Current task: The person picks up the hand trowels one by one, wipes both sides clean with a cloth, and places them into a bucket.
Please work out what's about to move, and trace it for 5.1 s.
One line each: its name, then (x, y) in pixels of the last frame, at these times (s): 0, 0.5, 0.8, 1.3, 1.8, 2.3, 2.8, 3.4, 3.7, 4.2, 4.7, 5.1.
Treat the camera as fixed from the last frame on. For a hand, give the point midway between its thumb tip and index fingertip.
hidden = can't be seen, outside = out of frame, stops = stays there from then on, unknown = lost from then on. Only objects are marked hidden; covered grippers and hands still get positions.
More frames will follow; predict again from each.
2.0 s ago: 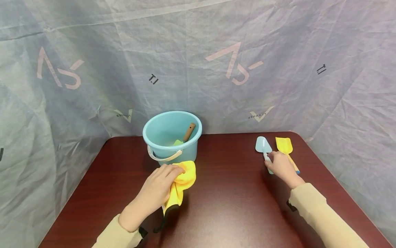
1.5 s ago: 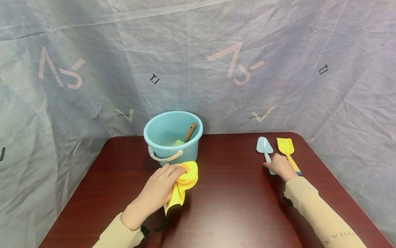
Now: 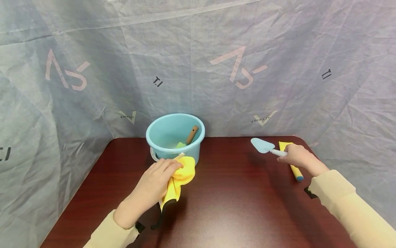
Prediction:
yellow and dark grey cloth: (177, 177) (179, 170) (177, 165) (184, 161) (196, 164) (202, 173) (201, 177) (196, 179) (192, 178) (186, 176) (179, 178) (173, 181)
light blue hand trowel: (270, 149) (261, 146) (254, 149) (240, 160) (232, 171) (233, 178) (233, 181) (229, 183) (228, 183) (230, 182) stops
left hand: (177, 171) (176, 162) (175, 156) (188, 151) (205, 157) (215, 174) (215, 183) (211, 185) (206, 185) (199, 184) (188, 182) (181, 183)
right hand: (283, 160) (278, 160) (272, 162) (262, 171) (254, 180) (251, 184) (250, 187) (250, 188) (250, 188) (252, 188) stops

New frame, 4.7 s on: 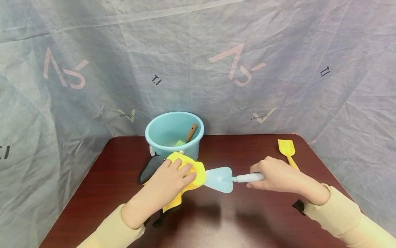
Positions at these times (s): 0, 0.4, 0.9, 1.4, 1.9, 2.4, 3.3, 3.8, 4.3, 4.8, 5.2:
yellow and dark grey cloth: (178, 176) (173, 179) (160, 181) (162, 167) (184, 163) (198, 169) (196, 172) (191, 171) (184, 172) (177, 173) (173, 177)
left hand: (188, 179) (180, 180) (168, 178) (169, 162) (195, 162) (210, 170) (210, 179) (204, 178) (195, 178) (185, 175) (180, 179)

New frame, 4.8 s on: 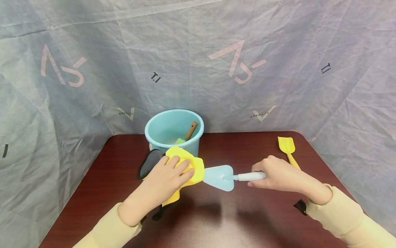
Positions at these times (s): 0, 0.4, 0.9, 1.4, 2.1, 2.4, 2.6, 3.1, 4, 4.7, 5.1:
yellow and dark grey cloth: (177, 172) (173, 175) (166, 170) (181, 156) (199, 165) (200, 169) (200, 171) (199, 169) (191, 170) (179, 169) (175, 169)
left hand: (185, 173) (180, 177) (173, 168) (188, 157) (210, 168) (215, 174) (216, 177) (215, 178) (205, 179) (192, 174) (186, 174)

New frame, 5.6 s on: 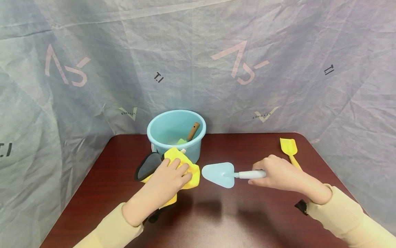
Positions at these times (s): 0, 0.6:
yellow and dark grey cloth: (172, 174) (176, 193)
light blue hand trowel: (234, 175) (235, 167)

